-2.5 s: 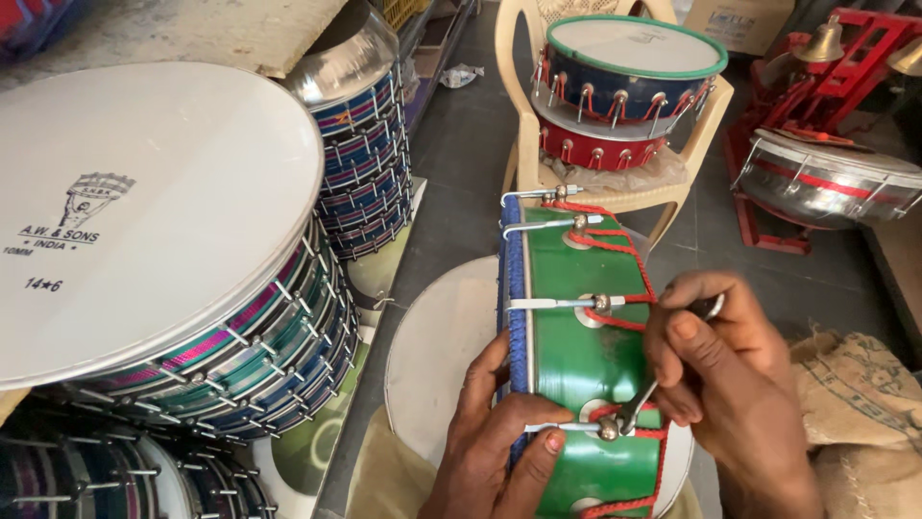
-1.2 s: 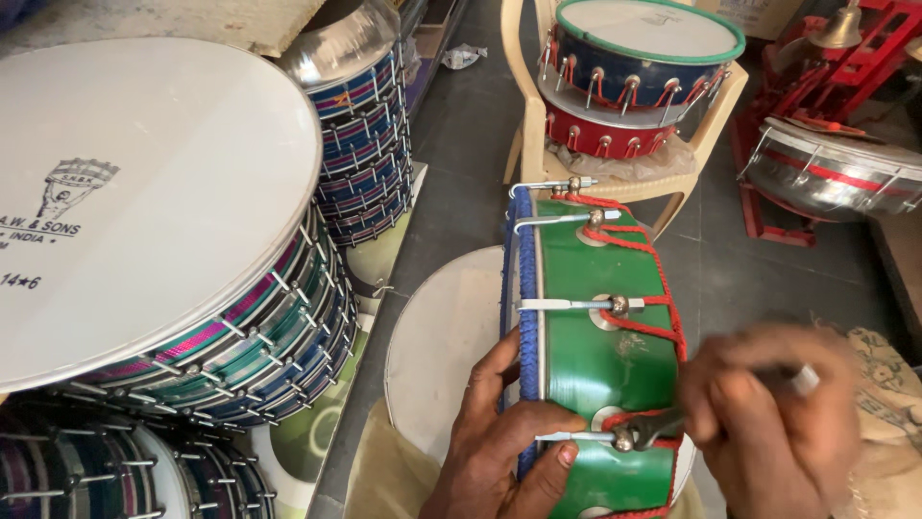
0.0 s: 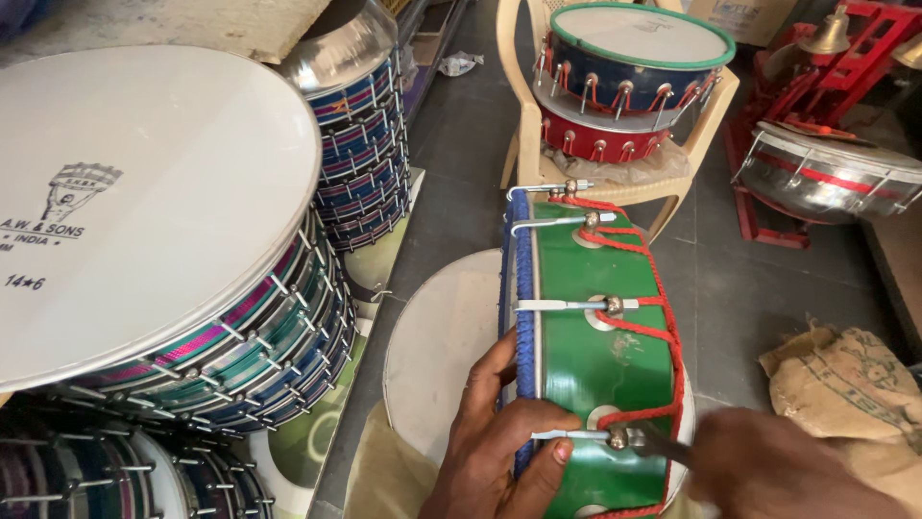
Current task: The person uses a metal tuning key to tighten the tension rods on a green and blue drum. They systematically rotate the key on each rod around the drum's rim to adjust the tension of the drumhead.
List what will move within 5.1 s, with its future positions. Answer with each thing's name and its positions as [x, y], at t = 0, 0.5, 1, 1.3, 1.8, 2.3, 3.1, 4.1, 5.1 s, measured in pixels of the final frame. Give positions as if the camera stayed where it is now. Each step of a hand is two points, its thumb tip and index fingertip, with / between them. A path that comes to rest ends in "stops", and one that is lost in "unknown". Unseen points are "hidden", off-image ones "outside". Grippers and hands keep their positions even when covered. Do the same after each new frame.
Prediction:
metal wrench (tuning key): [706, 461] [743, 383] [664, 377] [756, 466] [666, 383] [718, 459] [705, 428] [680, 383] [785, 412]
left hand: [563, 439]/[572, 422] [562, 440]/[569, 424] [559, 441]/[572, 426] [560, 447]/[571, 432] [560, 449]/[568, 431] [558, 444]/[568, 429] [557, 440]/[572, 424] [557, 435]/[570, 416] [566, 388]/[561, 331]
right hand: [778, 512]/[759, 483] [773, 387]/[763, 352] [679, 332]/[668, 308] [774, 445]/[779, 423] [666, 332]/[650, 311] [748, 436]/[748, 441] [710, 417]/[711, 404] [677, 346]/[671, 316] [842, 394]/[845, 366]

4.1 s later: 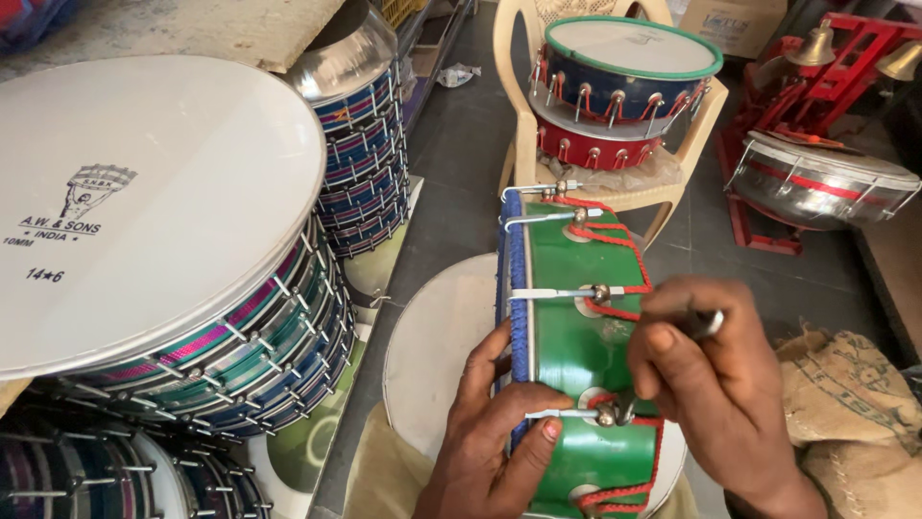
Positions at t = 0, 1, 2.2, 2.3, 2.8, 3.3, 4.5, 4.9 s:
green drum with blue rim: [579, 350] [585, 353] [599, 374] [600, 378] [590, 355] [568, 333] [584, 309] [560, 308]
metal wrench (tuning key): [668, 369] [766, 394] hidden hidden hidden hidden [766, 292] [715, 457]
left hand: [552, 420]/[564, 404] [560, 375]/[555, 321] [562, 455]/[560, 443] [567, 462]/[563, 450] [556, 469]/[565, 472] [571, 442]/[557, 414] [602, 339]/[605, 301] [550, 301]/[548, 295]
right hand: [665, 334]/[660, 306] [817, 374]/[821, 348] [630, 362]/[618, 355] [635, 356]/[621, 351] [666, 351]/[643, 354] [632, 288]/[601, 296] [779, 275]/[799, 248] [786, 404]/[782, 394]

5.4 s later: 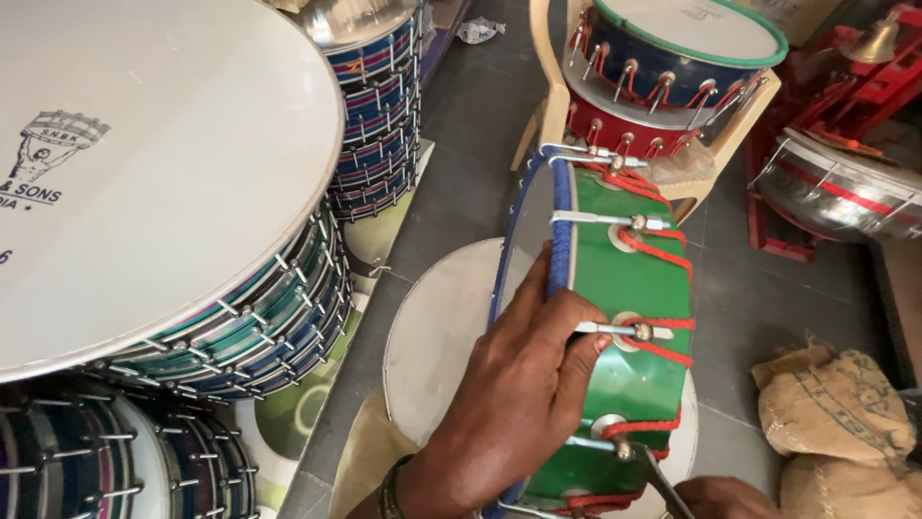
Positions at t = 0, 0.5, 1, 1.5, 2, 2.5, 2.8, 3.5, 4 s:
green drum with blue rim: [598, 332] [593, 346] [602, 364] [591, 352] [590, 353] stops
metal wrench (tuning key): [671, 496] [729, 481] [732, 503] outside outside outside outside outside outside
left hand: [602, 336]/[599, 310] [609, 360]/[596, 335] [588, 392]/[596, 347] [576, 394]/[589, 355] [586, 402]/[597, 361] stops
right hand: [720, 466]/[720, 447] [753, 456]/[769, 427] [723, 493]/[736, 457] outside [711, 467]/[710, 436] outside outside outside [795, 507]/[809, 484]

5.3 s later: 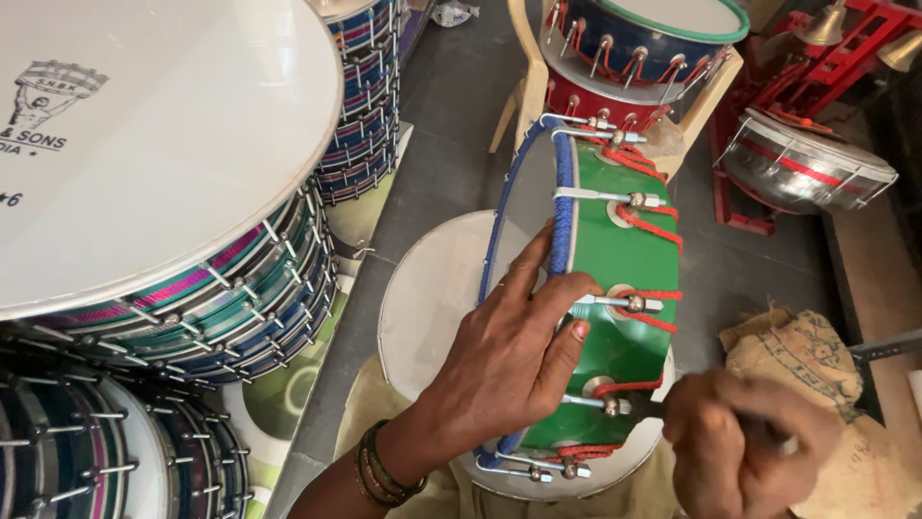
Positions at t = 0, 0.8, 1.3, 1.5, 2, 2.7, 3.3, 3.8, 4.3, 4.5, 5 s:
metal wrench (tuning key): [713, 424] [706, 435] [703, 455] [666, 446] [757, 422] [684, 373] [701, 381] [790, 394] [717, 250] [758, 249] [721, 253]
right hand: [715, 401]/[748, 375] [705, 437]/[708, 415] [695, 504]/[719, 502] [668, 461]/[681, 474] [750, 400]/[758, 408] [688, 349]/[695, 314] [702, 362]/[716, 325] [825, 396]/[771, 384] [722, 199]/[727, 164] [770, 221]/[787, 178] [728, 215]/[748, 174]

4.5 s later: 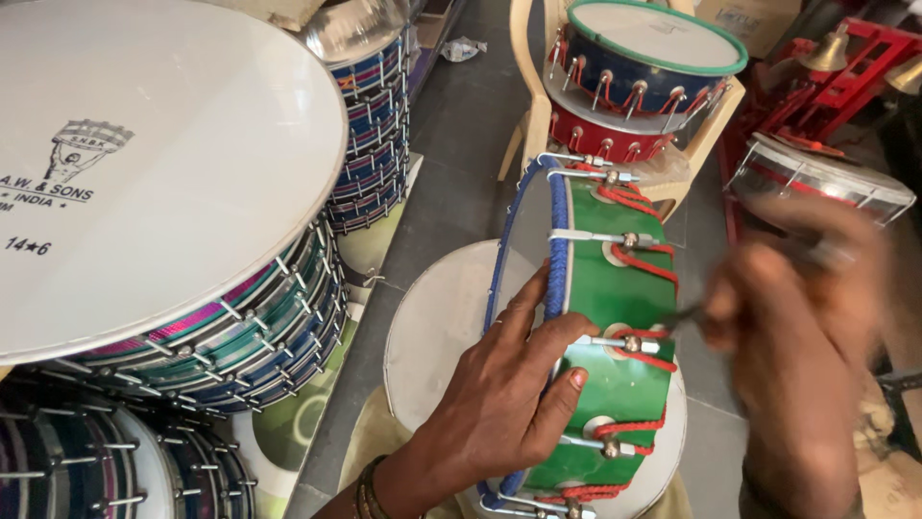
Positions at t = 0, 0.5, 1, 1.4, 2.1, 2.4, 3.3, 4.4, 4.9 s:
metal wrench (tuning key): [749, 288] [712, 292] [749, 409] [689, 285] [714, 293] [780, 378] [729, 395] [724, 302] [768, 368]
right hand: [760, 261]/[775, 219] [718, 255]/[736, 215] [748, 396]/[776, 370] [690, 234]/[682, 200] [728, 245]/[737, 208] [844, 373]/[878, 333] [773, 380]/[817, 353] [731, 250]/[746, 221] [778, 344]/[831, 314]

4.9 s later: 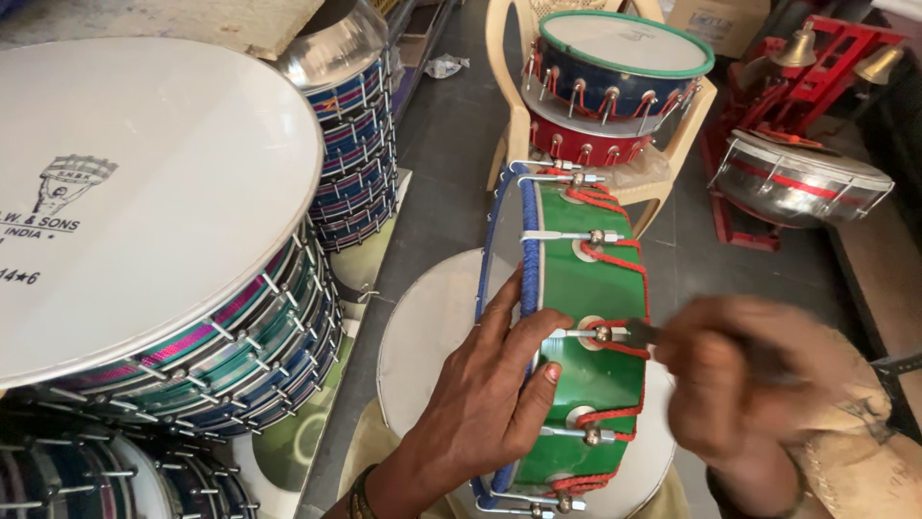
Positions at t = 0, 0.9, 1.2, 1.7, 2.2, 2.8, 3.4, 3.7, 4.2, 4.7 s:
green drum with blue rim: [565, 336] [571, 358] [571, 360] [555, 356] [550, 350] [560, 337] [585, 322] [585, 321] [589, 318] [581, 300]
metal wrench (tuning key): [713, 350] [652, 421] [678, 451] [677, 393] [669, 319] [685, 280] [692, 269] [689, 272] [764, 299] [716, 469]
left hand: [552, 366]/[559, 313] [556, 422]/[540, 326] [541, 402]/[537, 349] [505, 374]/[505, 362] [496, 370]/[491, 360] [518, 367]/[511, 360] [585, 429]/[557, 398] [545, 345]/[501, 271] [574, 321]/[565, 256] [569, 275]/[554, 216]
right hand: [721, 327]/[764, 295] [660, 393]/[657, 344] [700, 433]/[695, 376] [664, 338]/[661, 310] [635, 300]/[628, 283] [654, 264]/[654, 262] [665, 252]/[664, 243] [658, 250]/[662, 247] [790, 281]/[765, 275] [720, 466]/[720, 464]

